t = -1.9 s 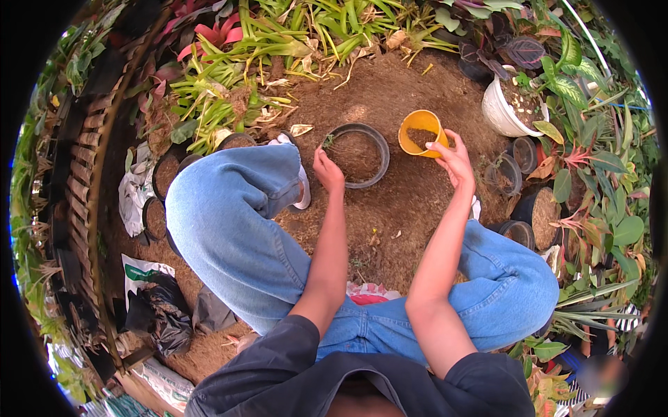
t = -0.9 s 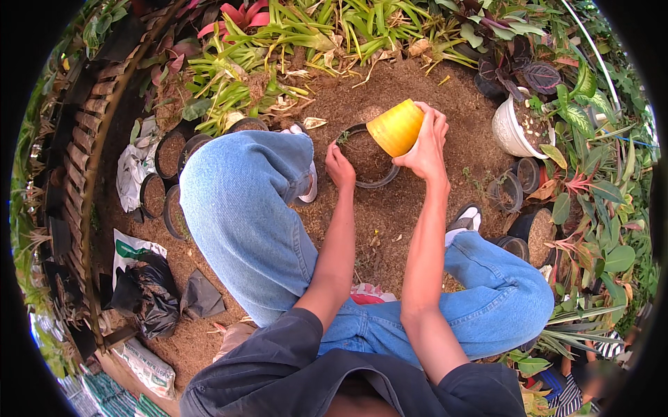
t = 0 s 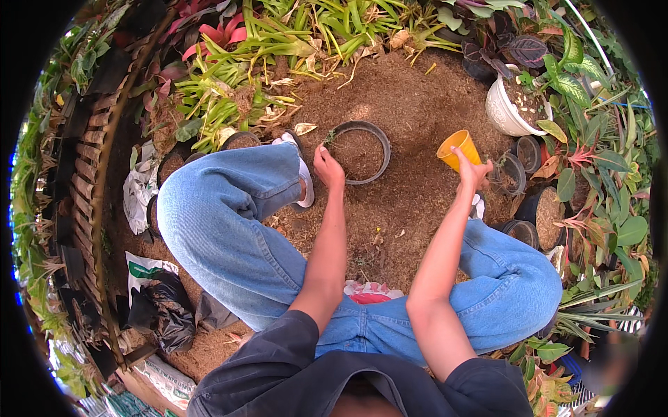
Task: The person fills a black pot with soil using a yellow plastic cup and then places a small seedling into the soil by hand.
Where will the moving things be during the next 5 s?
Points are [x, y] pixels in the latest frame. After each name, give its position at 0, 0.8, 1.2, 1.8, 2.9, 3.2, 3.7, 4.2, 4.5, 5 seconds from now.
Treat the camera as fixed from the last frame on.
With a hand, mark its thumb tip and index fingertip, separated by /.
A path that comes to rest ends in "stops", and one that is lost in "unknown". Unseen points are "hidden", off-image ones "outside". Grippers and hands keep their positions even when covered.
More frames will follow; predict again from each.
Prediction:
yellow plastic cup: [458, 151] [432, 176] [424, 196] [405, 190] [413, 167] [431, 155] [450, 157] [451, 157] [430, 162] [439, 176]
right hand: [452, 148]/[491, 162] [423, 175]/[455, 175] [418, 186]/[438, 189] [399, 174]/[409, 182] [429, 151]/[422, 163] [418, 158]/[449, 154] [426, 170]/[453, 151] [429, 167]/[457, 151] [412, 173]/[437, 154] [428, 176]/[455, 173]

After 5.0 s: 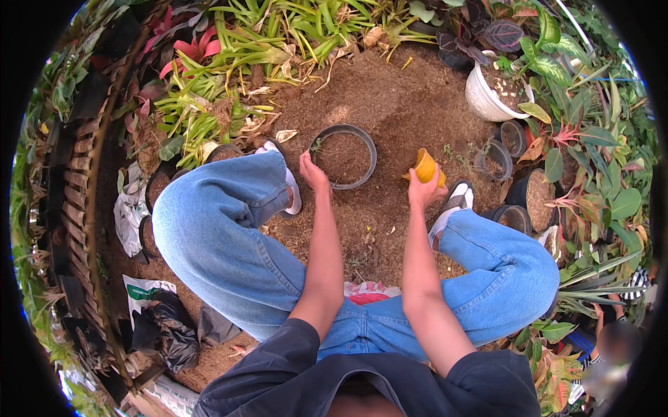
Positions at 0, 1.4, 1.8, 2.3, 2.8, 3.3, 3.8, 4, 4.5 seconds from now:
yellow plastic cup: [425, 169] [348, 146] [339, 151] [334, 158] [413, 108] [426, 178] [416, 173] [427, 169] [381, 133]
right hand: [414, 170]/[441, 164] [363, 171]/[355, 117] [354, 176]/[345, 125] [351, 184]/[339, 145] [393, 132]/[440, 113] [418, 182]/[450, 176] [413, 172]/[437, 175] [432, 171]/[446, 173] [388, 142]/[411, 111]

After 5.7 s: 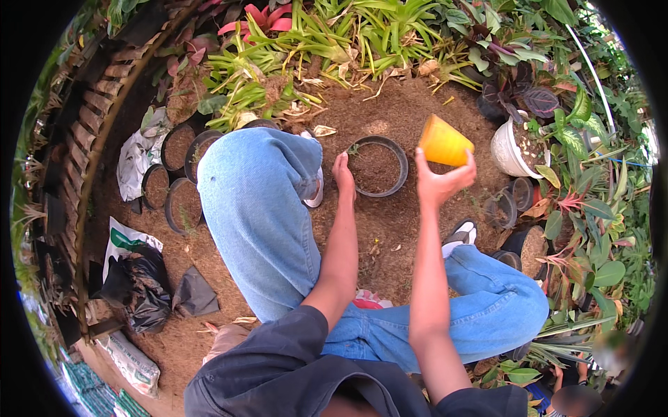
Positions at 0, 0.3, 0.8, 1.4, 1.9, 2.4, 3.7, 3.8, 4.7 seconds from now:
yellow plastic cup: [445, 142] [467, 175] [441, 209] [420, 197] [441, 176] [420, 155] [406, 153] [421, 151] [434, 193]
right hand: [420, 151]/[468, 149] [455, 172]/[488, 186] [435, 207]/[462, 216] [416, 193]/[439, 204] [448, 181]/[454, 182] [413, 167]/[445, 135] [397, 167]/[429, 131] [411, 160]/[446, 133] [425, 189]/[451, 199]

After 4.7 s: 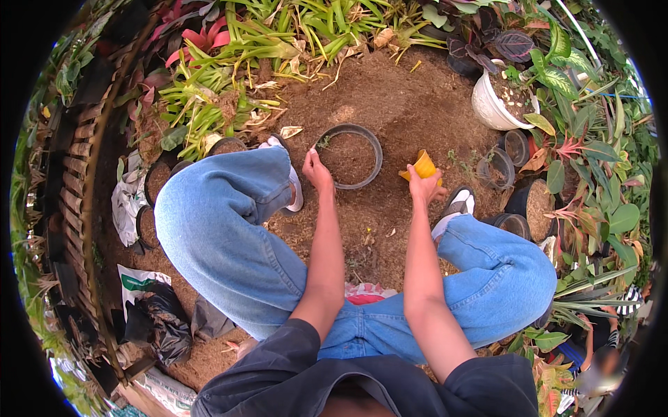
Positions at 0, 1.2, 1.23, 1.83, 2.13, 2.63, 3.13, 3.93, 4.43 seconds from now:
yellow plastic cup: [421, 168] [382, 125] [379, 126] [382, 110] [452, 140] [416, 197] [395, 188] [399, 143] [376, 144]
right hand: [410, 166]/[441, 170] [375, 147]/[399, 104] [372, 148]/[395, 103] [378, 135]/[409, 91] [446, 141]/[479, 147] [410, 190]/[434, 186] [392, 173]/[402, 181] [404, 152]/[425, 125] [372, 164]/[392, 114]

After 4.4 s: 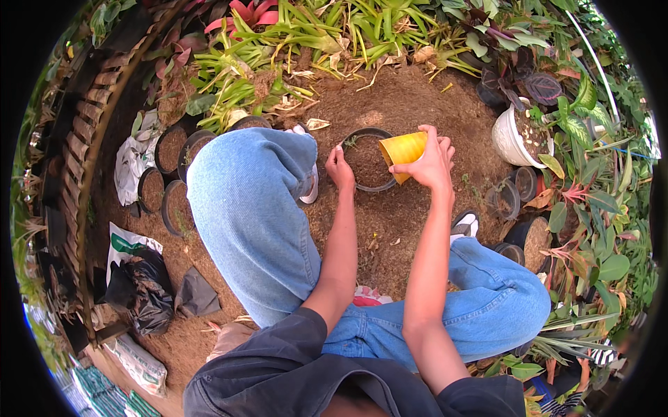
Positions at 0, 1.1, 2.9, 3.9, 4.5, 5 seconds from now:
yellow plastic cup: [404, 153] [425, 133] [419, 135] [446, 123] [435, 188] [430, 188]
right hand: [397, 172]/[425, 129] [418, 144]/[456, 126] [414, 148]/[451, 123] [428, 142]/[470, 128] [427, 189]/[455, 194] [427, 187]/[447, 189]

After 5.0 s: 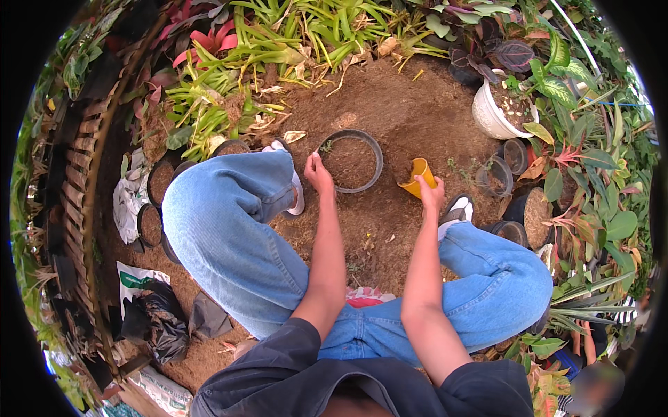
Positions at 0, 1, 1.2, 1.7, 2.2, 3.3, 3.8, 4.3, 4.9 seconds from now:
yellow plastic cup: [419, 179] [387, 132] [375, 137] [372, 136] [452, 136] [414, 171] [406, 142] [385, 143] [372, 144]
right hand: [416, 179]/[437, 176] [384, 156]/[408, 116] [379, 165]/[393, 116] [378, 165]/[387, 116] [446, 140]/[479, 142] [420, 170]/[435, 170] [408, 154]/[433, 128] [379, 162]/[406, 118] [367, 164]/[388, 113]

